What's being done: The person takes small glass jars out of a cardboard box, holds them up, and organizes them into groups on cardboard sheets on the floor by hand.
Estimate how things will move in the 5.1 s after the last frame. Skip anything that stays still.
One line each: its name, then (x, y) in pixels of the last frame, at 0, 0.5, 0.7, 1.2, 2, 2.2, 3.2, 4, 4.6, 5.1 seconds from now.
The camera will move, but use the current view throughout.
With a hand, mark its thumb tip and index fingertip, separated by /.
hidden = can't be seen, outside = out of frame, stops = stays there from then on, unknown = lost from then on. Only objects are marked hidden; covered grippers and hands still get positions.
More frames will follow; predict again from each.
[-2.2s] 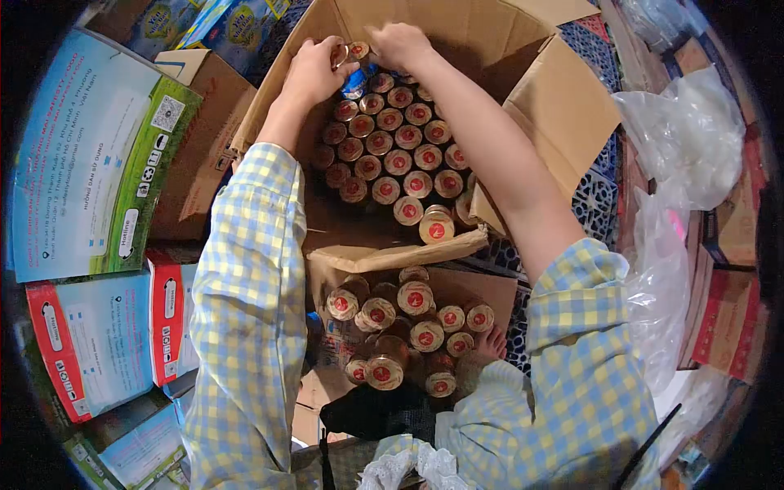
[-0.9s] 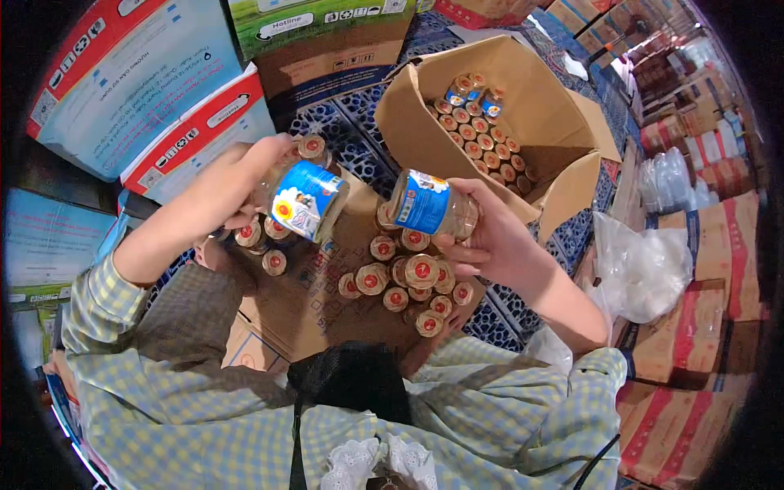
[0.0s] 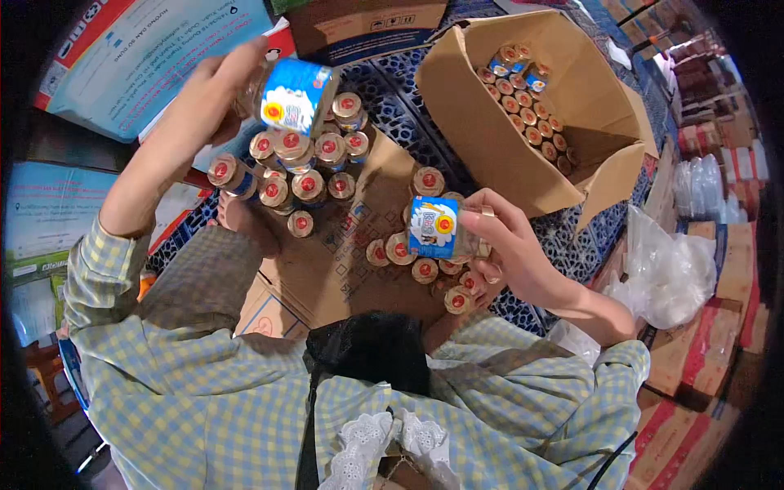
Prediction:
glass jar with blue label: (289, 96) (283, 97) (285, 89) (273, 93) hidden hidden hidden hidden hidden hidden
glass jar with blue label: (443, 228) (437, 229) (435, 232) (436, 238) (436, 241) (437, 240) (513, 263) (502, 274) (507, 274) (505, 267)
left hand: (261, 45)/(265, 90) (252, 46)/(264, 72) (265, 44)/(262, 53) (281, 69)/(260, 67) (269, 120)/(264, 109) (268, 122)/(261, 113) (332, 146)/(354, 127) (373, 181)/(398, 164) (446, 126)/(466, 114) (420, 153)/(440, 139)
right hand: (466, 214)/(460, 220) (458, 213)/(454, 224) (454, 215)/(451, 224) (448, 222)/(446, 227) (447, 223)/(445, 228) (448, 219)/(446, 225) (523, 260)/(536, 250) (496, 283)/(513, 255) (514, 285)/(528, 259) (505, 283)/(518, 269)

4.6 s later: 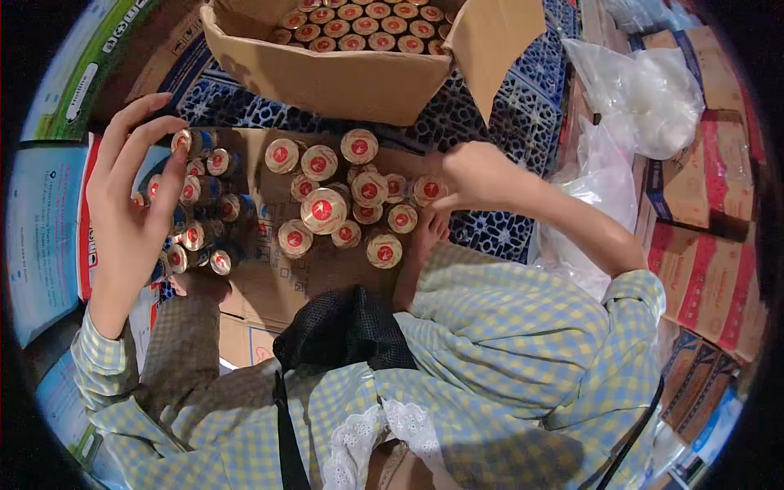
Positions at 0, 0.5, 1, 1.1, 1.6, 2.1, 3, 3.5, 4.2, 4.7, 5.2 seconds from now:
glass jar with blue label: hidden hidden hidden hidden (138, 209) (143, 239) stops
glass jar with blue label: (430, 191) (431, 181) (386, 126) (310, 87) (183, 128) (158, 165) (136, 186) (143, 186) stops
left hand: (164, 154)/(171, 124) (172, 192)/(178, 163) (92, 179)/(96, 148) (82, 181)/(85, 153) (135, 212)/(131, 198) (140, 208)/(131, 186) (128, 210)/(114, 170) outside outside unknown
right hand: (430, 208)/(438, 165) (430, 204)/(441, 179) (356, 82)/(340, 109) (275, 50)/(262, 85) (135, 125)/(158, 134) (134, 199)/(148, 161) (107, 137)/(131, 126) outside outside unknown

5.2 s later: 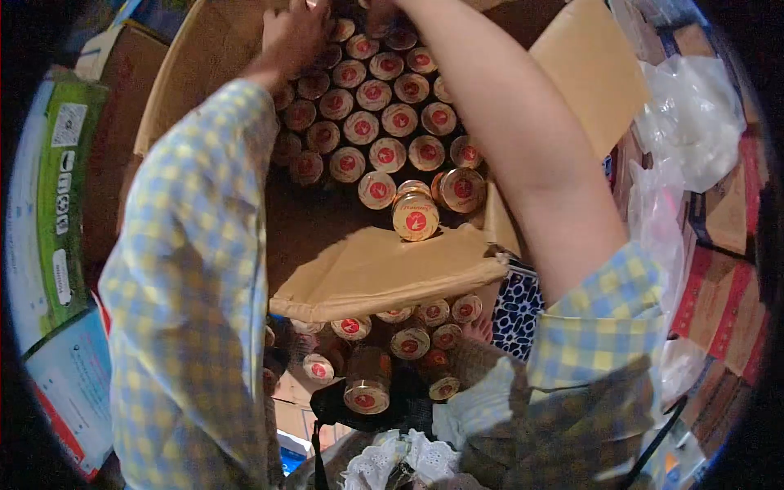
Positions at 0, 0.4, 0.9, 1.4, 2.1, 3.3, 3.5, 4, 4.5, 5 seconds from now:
glass jar with blue label: hidden hidden hidden hidden (192, 487) (211, 463) (186, 455) (231, 427) (235, 391) (232, 385)
glass jar with blue label: (311, 53) (308, 76) (244, 132) (126, 328) outside outside (220, 478) (250, 440) (263, 406) (250, 409)
glass jar with blue label: hidden (379, 46) (357, 67) (231, 253) (245, 489) (278, 484) (238, 433) (267, 385) (287, 376) (283, 368)
right hand: (372, 21)/outside (346, 42)/(356, 34) unknown

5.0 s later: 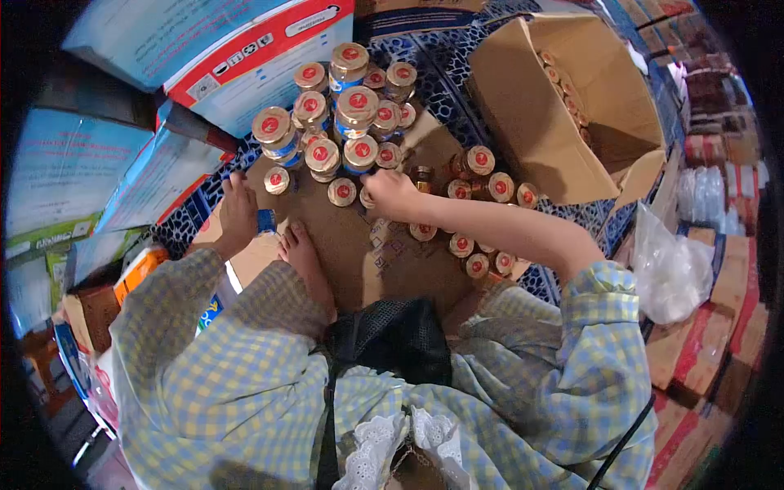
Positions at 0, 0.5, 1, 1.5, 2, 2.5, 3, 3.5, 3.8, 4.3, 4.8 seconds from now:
glass jar with blue label: (260, 220) (267, 217) (284, 214) hidden hidden hidden hidden (276, 215) stops
left hand: (266, 191)/(266, 186) (255, 178)/(253, 175) (270, 185)/(259, 175) (408, 209)/(431, 197) (429, 193)/(430, 180) (435, 200)/(442, 172) (480, 176)/(488, 143) (520, 152)/(529, 137) (517, 148)/(527, 131) (597, 117)/(600, 110) (551, 175)/(542, 167)
right hand: (374, 208)/(376, 195) (481, 231)/(476, 232) (518, 306)/(527, 307) (497, 275)/(492, 267) (488, 291)/(494, 290) (616, 223)/(599, 235) (567, 165)/(571, 164) (567, 180)/(553, 177) (564, 176)/(562, 179) (574, 175)/(572, 165) (582, 145)/(588, 137)

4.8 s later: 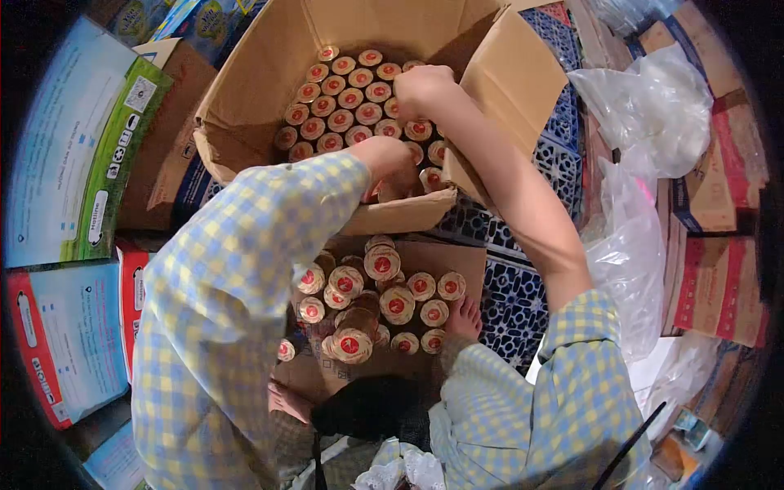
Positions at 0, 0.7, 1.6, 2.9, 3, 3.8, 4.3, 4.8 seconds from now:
glass jar with orange label: (390, 190) (314, 125) (229, 442) (250, 463) (250, 463) (256, 445) (325, 388) (360, 371)
glass jar with orange label: (414, 108) (385, 89) (311, 403) (320, 431) (321, 430) (325, 427) (388, 397) (382, 366)
left hand: (399, 200)/(396, 187) (305, 151)/(326, 121) (204, 465)/(213, 408) outside/(230, 462) outside/(230, 463) (260, 471)/(241, 448) (332, 398)/(322, 383) (354, 385)/(359, 375)
right hand: (404, 128)/(409, 105) (378, 81)/(382, 69) (289, 396)/(292, 389) (302, 419)/(304, 410) (301, 416)/(304, 408) (304, 416)/(308, 398) (401, 405)/(381, 384) (395, 372)/(368, 364)

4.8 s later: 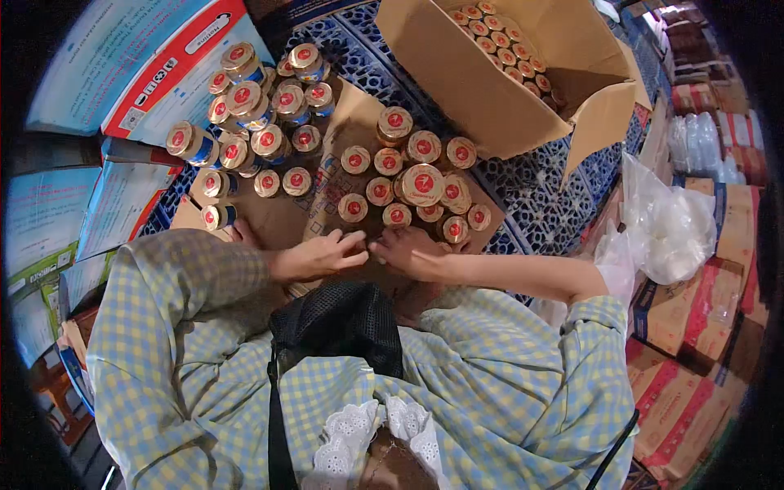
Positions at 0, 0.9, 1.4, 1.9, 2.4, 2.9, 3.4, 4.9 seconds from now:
glass jar with orange label: (353, 249) (382, 248) stops
glass jar with orange label: (390, 249) (410, 245) stops
glass jar with orange label: (421, 185) (432, 188) (440, 243) (432, 227) stops
left hand: (341, 259)/(357, 248) (370, 234)/(378, 208) (409, 213)/(414, 167) (402, 216)/(413, 173) (396, 213)/(408, 174) (398, 214)/(411, 175) (537, 284)/(625, 291) unknown
right hand: (391, 265)/(373, 242) (417, 203)/(423, 162) (430, 253)/(435, 222) (421, 242)/(424, 203) (404, 221)/(407, 164) (410, 222)/(416, 165) (577, 231)/(626, 168) unknown

